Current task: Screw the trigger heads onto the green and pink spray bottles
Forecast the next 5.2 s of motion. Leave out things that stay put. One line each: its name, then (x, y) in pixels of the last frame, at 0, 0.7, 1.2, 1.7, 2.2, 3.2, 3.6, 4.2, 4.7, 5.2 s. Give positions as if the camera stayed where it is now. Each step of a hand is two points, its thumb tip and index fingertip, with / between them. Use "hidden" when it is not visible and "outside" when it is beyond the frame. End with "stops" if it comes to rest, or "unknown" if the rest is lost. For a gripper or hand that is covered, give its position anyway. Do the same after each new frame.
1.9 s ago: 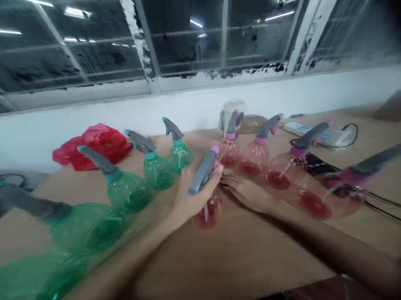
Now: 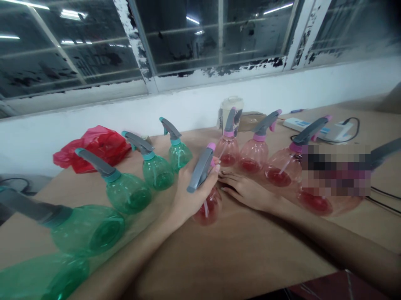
pink spray bottle: (207, 201) (207, 201) (206, 201) (205, 202) (207, 185) (206, 149) (203, 146) stops
pink spray bottle: (229, 146) (229, 146) (229, 146) (229, 146) (229, 146) (229, 146) (229, 146) (227, 144) (228, 129) (228, 205)
left hand: (217, 167)/(219, 163) (217, 169)/(219, 161) (216, 168)/(212, 178) (221, 170)/(217, 161) (222, 179)/(199, 152) (216, 202)/(212, 189) (216, 204)/(212, 189) (215, 204)/(212, 191) (215, 204)/(213, 192) (228, 219)/(210, 185)
right hand: (224, 189)/(214, 181) (223, 189)/(214, 181) (223, 189)/(214, 181) (228, 179)/(223, 177) (206, 206)/(211, 175) (203, 161)/(211, 141) (207, 157)/(210, 146) (225, 117)/(236, 97) (230, 113)/(230, 111) (225, 170)/(224, 157)

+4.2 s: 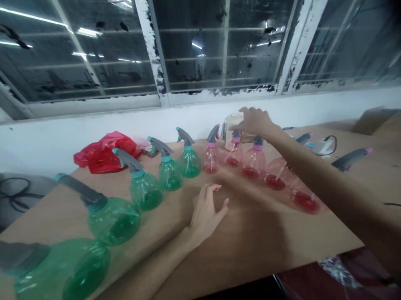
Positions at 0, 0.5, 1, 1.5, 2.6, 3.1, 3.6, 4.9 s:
pink spray bottle: (234, 150) (235, 138) (240, 192) (235, 200) (247, 202) (235, 195) (231, 188) (231, 192)
left hand: (223, 201)/(221, 189) (223, 201)/(222, 190) (236, 212)/(220, 183) (238, 218)/(228, 187) (244, 176)/(240, 166) (239, 167)/(236, 167) (236, 167)/(239, 155) (243, 170)/(238, 173)
right hand: (231, 129)/(240, 114) (235, 126)/(235, 124) (235, 168)/(234, 159) (248, 169)/(249, 149) (240, 234)/(238, 192) (226, 224)/(221, 178) (225, 214)/(219, 179) (224, 223)/(221, 182)

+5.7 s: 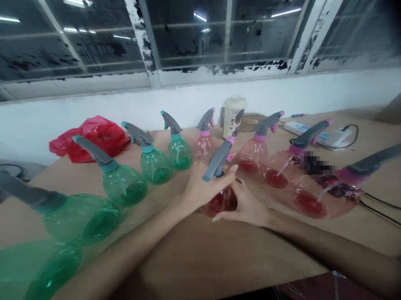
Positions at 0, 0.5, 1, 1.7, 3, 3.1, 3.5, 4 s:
left hand: (235, 167)/(235, 156) (235, 169)/(234, 156) (232, 166)/(234, 161) (227, 167)/(232, 153) (234, 167)/(233, 157) (235, 166)/(234, 157) (236, 167)/(235, 157) (238, 166)/(229, 169)
right hand: (212, 221)/(213, 178) (212, 222)/(215, 169) (213, 224)/(214, 177) (216, 223)/(213, 176) (214, 222)/(212, 177) (214, 222)/(212, 177) (213, 223)/(213, 174) (209, 221)/(216, 172)

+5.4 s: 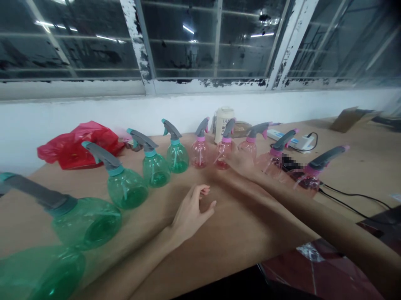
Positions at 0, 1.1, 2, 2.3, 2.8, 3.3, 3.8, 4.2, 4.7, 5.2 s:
pink spray bottle: (248, 148) (249, 144) (275, 266) (269, 243) (264, 239) (225, 223) (217, 226) (213, 221) (216, 220) (217, 218)
left hand: (211, 203)/(209, 191) (207, 199)/(208, 191) (250, 247)/(245, 203) (239, 210)/(244, 208) (242, 215)/(239, 207) (219, 204)/(219, 189) (225, 200)/(218, 181) (220, 196)/(216, 191) (213, 199)/(213, 184) (218, 195)/(215, 176)

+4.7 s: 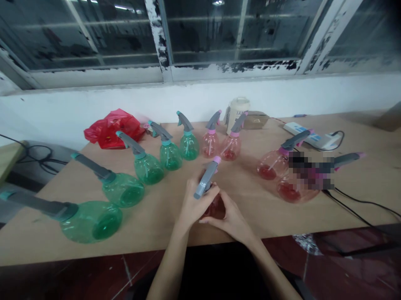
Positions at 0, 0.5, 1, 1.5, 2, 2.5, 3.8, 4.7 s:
left hand: (214, 186)/(216, 174) (218, 184)/(218, 168) (224, 182)/(219, 173) (218, 183)/(221, 176) (216, 186)/(220, 184) (226, 183)/(221, 175) (216, 185)/(216, 185) unknown
right hand: (201, 221)/(209, 186) (202, 224)/(210, 186) (203, 224)/(210, 187) (204, 221)/(211, 186) (204, 221)/(212, 185) (203, 221)/(210, 189) (220, 218)/(225, 184) (238, 198)/(237, 185)

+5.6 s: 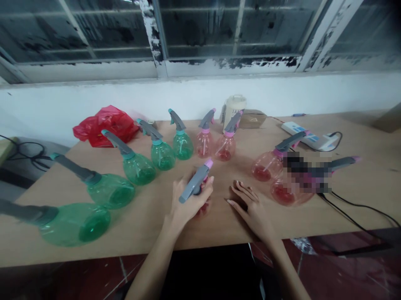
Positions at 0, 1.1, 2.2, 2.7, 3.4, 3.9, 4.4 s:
pink spray bottle: (201, 199) (224, 185) (259, 144) stops
pink spray bottle: (269, 164) (269, 164) (279, 156) (278, 157) (273, 157) (272, 160) (214, 199)
left hand: (211, 178)/(206, 184) (226, 199)/(217, 176) (257, 156)/(246, 137) (241, 145)/(227, 138) (231, 141)/(220, 136) (225, 157)/(217, 146) (221, 215)/(209, 178)
right hand: (230, 201)/(230, 188) (318, 173)/(313, 163) (299, 138)/(296, 138) (292, 141)/(292, 140) (285, 142)/(282, 143) (283, 144)/(282, 145) (214, 194)/(217, 196)

